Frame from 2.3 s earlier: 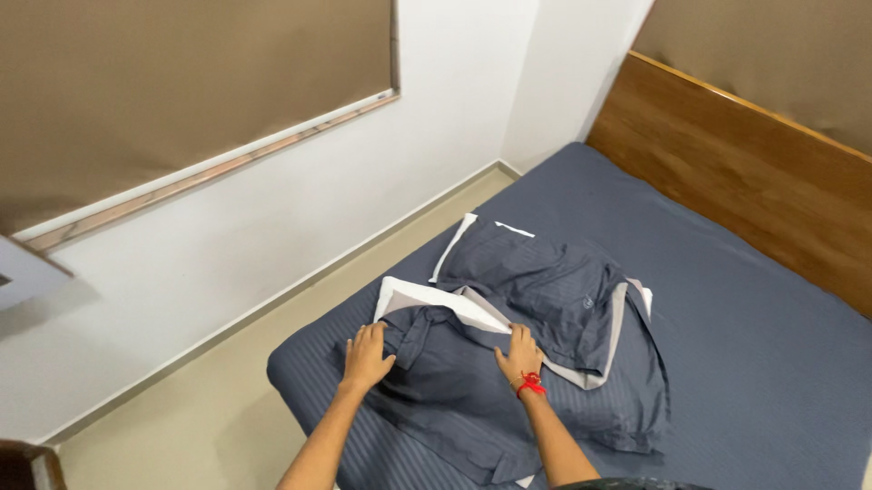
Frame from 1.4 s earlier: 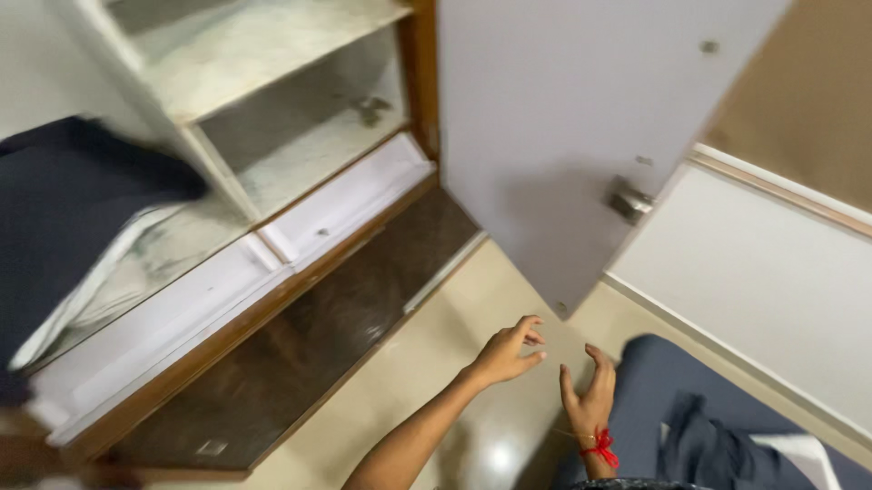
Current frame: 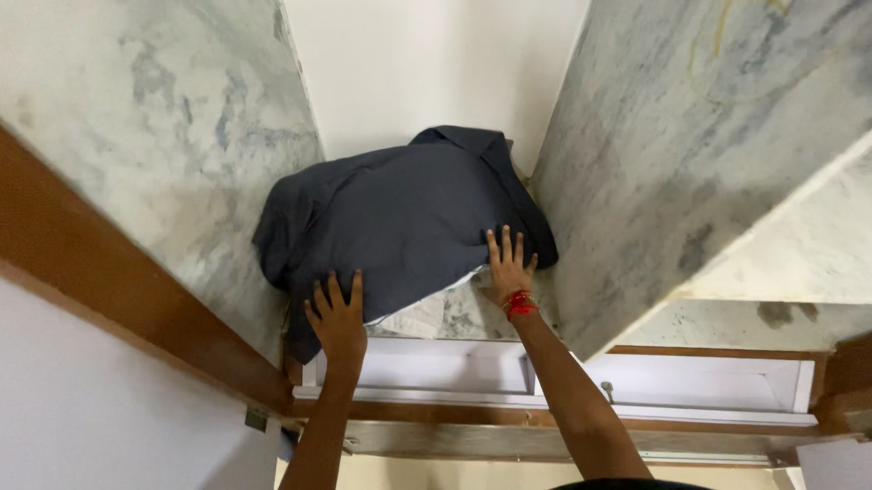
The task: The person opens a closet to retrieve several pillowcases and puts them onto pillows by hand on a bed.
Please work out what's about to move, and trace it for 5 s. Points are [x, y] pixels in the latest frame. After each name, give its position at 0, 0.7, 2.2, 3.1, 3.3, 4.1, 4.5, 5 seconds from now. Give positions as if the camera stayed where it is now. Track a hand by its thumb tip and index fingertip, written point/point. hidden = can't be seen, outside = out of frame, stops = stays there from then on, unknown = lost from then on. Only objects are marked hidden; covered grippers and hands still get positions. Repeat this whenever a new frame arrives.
pillow draped with grey pillowcase: [402, 225] [400, 234] outside outside hidden hidden hidden hidden
left hand: [349, 310]/[355, 271] [346, 276]/[340, 282] outside outside unknown
right hand: [477, 288]/[492, 230] [483, 257]/[499, 243] outside outside unknown

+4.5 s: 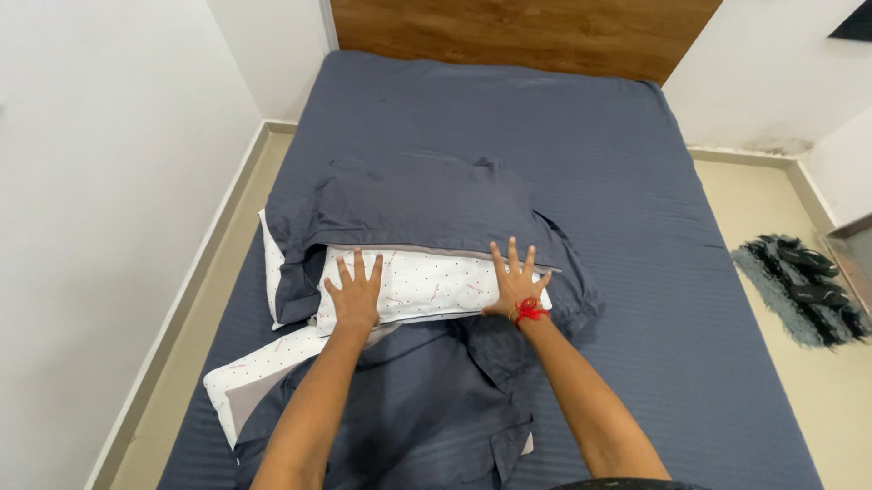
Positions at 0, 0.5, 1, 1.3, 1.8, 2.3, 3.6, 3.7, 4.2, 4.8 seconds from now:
pillow draped with grey pillowcase: [429, 238] [440, 224] [437, 231] [436, 232] [443, 219] [442, 219] [431, 224] [431, 221] [431, 220] [424, 204]
left hand: [370, 317]/[378, 256] [405, 269]/[424, 239] [417, 261]/[432, 249] [422, 260]/[431, 251] [423, 252]/[433, 240] [423, 251]/[435, 242] [417, 265]/[426, 257] [419, 260]/[426, 256] [424, 251]/[429, 248] [406, 226]/[410, 220]
right hand: [482, 316]/[491, 243] [485, 293]/[481, 244] [484, 273]/[480, 253] [487, 270]/[481, 263] [487, 259]/[489, 255] [486, 261]/[492, 252] [467, 260]/[473, 255] [467, 258]/[474, 254] [468, 256]/[476, 252] [469, 241]/[469, 232]

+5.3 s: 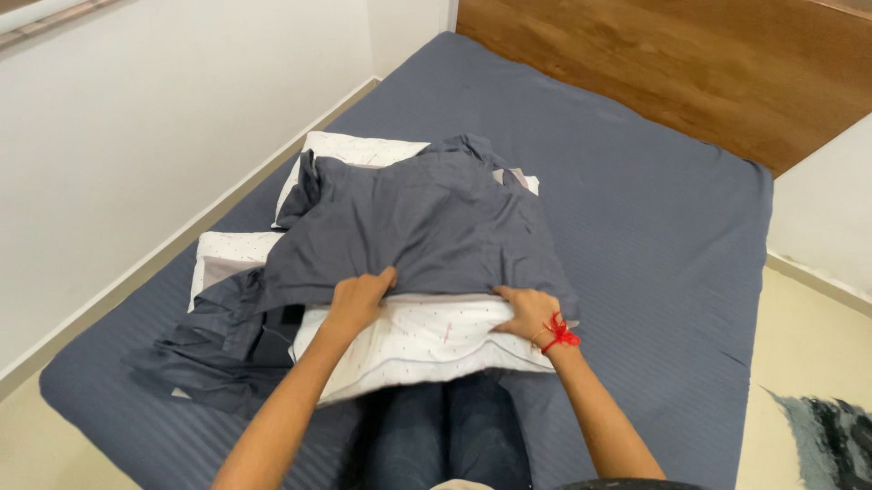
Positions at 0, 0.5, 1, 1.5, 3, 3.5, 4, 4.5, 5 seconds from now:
pillow draped with grey pillowcase: [422, 259] [430, 287] [426, 332] [400, 336] [673, 302] stops
pillow draped with grey logo pillowcase: [347, 157] [347, 157] [347, 157] [347, 157] [347, 157] [375, 161] [381, 104] [370, 127] [288, 155]
left hand: [381, 298]/[388, 282] [347, 326]/[356, 305] [352, 452]/[346, 423] [342, 385]/[307, 376] [330, 320]/[326, 269] [349, 228]/[339, 189] [334, 152]/[308, 111] [290, 187]/[269, 193] [242, 254]/[186, 268]
right hand: [494, 331]/[494, 290] [505, 345]/[498, 328] [541, 411]/[536, 396] [510, 349]/[541, 348] [450, 264]/[491, 250] [449, 236]/[469, 224] [455, 196]/[472, 186] [417, 210]/[439, 190] [414, 223]/[428, 193]

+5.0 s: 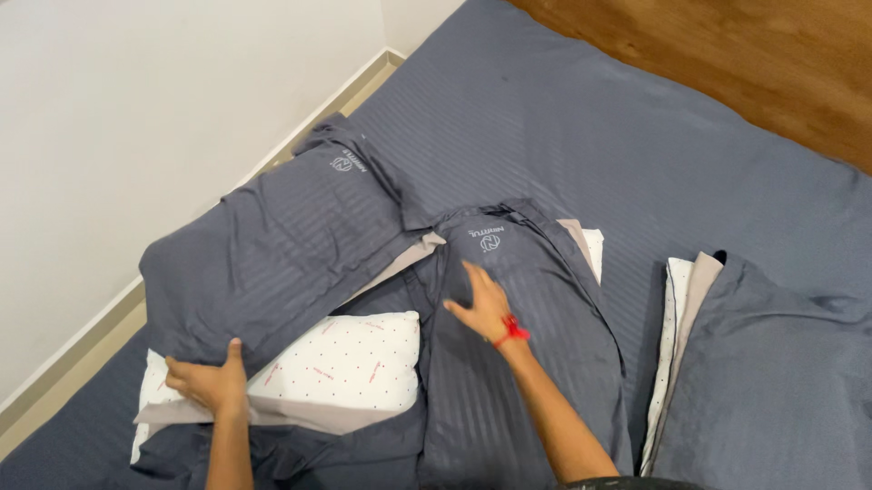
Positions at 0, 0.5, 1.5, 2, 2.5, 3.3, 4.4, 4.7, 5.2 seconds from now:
pillow draped with grey logo pillowcase: [279, 252] [279, 279] stops
grey pillowcase with beige liner: [300, 452] outside [303, 476] outside outside outside stops
grey striped logo pillowcase: [518, 347] [518, 347] [518, 347] [518, 347] [518, 347] [502, 350] outside outside outside
white dotted pillow: [594, 250] [594, 250] [594, 250] [594, 250] [594, 250] [594, 267] outside stops
left hand: [236, 341]/[168, 363] [278, 447]/[274, 409] [281, 395]/[295, 359] [191, 489]/[188, 475] [101, 398]/[71, 369] [439, 383]/[418, 384] outside [463, 480]/[475, 488] [452, 473]/[476, 475]
right hand: [449, 304]/[468, 262] [407, 424]/[403, 395] [412, 422]/[423, 395] [406, 472]/[394, 455] [362, 374]/[363, 326] [549, 409]/[579, 411] outside outside outside

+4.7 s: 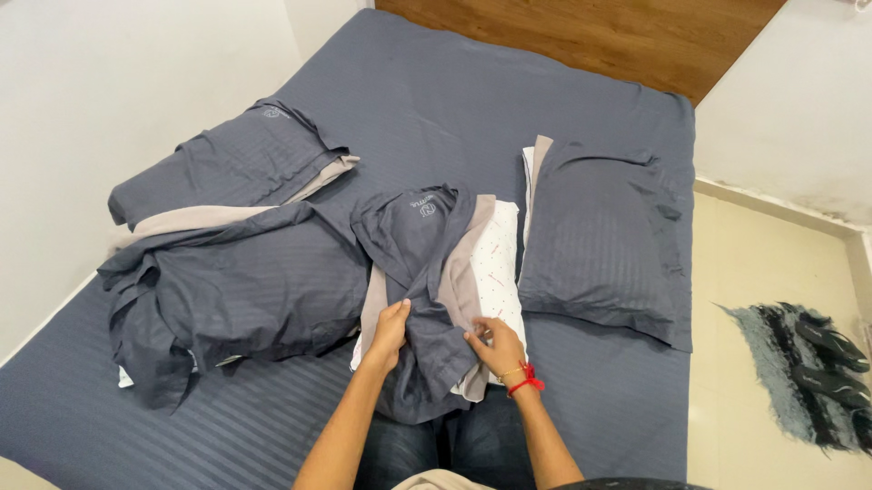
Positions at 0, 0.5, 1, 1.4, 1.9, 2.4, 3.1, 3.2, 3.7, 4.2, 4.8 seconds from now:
grey striped logo pillowcase: [416, 299] [419, 291] [404, 297] [261, 306] [264, 310] [264, 310] [267, 320] [274, 317] [270, 294] stops
beige pillow protector: [461, 286] [461, 286] [450, 295] [449, 307] [442, 306] [441, 300] [437, 321] [440, 325] [476, 281] [470, 252] [452, 268]
left hand: [407, 301]/[419, 311] [397, 293]/[417, 301] [356, 283]/[373, 282] [103, 330]/[112, 328] [421, 362]/[407, 319] [426, 347]/[428, 336] [313, 289]/[308, 288] [282, 276]/[275, 277] [350, 314]/[337, 294] [462, 322]/[462, 311] [365, 313]/[363, 298]
right hand: [468, 333]/[481, 316] [449, 347]/[448, 321] [475, 314]/[471, 322] [561, 308]/[564, 309] [500, 362]/[503, 324] [508, 329]/[511, 328] [463, 308]/[464, 290] [460, 304]/[460, 293] [514, 311]/[518, 287] [486, 326]/[491, 315] [535, 323]/[541, 304]

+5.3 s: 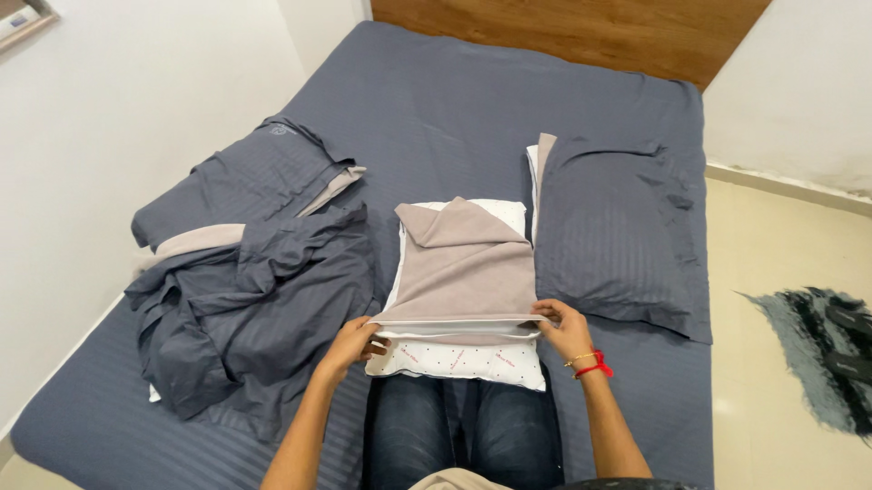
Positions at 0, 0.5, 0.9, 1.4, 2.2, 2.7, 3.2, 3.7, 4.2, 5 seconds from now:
beige pillow protector: [461, 272] [451, 274] [464, 282] [461, 280] [452, 268] [458, 272] [457, 275] [445, 134] [449, 241] [444, 254]
left hand: [376, 326]/[383, 327] [363, 340]/[348, 322] [405, 329]/[383, 313] [409, 324]/[400, 325] [359, 327]/[344, 308] [364, 315]/[367, 302] [375, 293]/[377, 288] [349, 136]/[347, 112] [382, 305]/[368, 291] [364, 259]/[365, 258]
right hand: [540, 322]/[534, 306] [528, 327]/[536, 322] [468, 344]/[472, 308] [421, 317]/[426, 315] [522, 340]/[529, 334] [547, 345]/[541, 329] [527, 308]/[527, 303] [553, 162]/[543, 141] [505, 320]/[505, 317] [513, 260]/[514, 259]

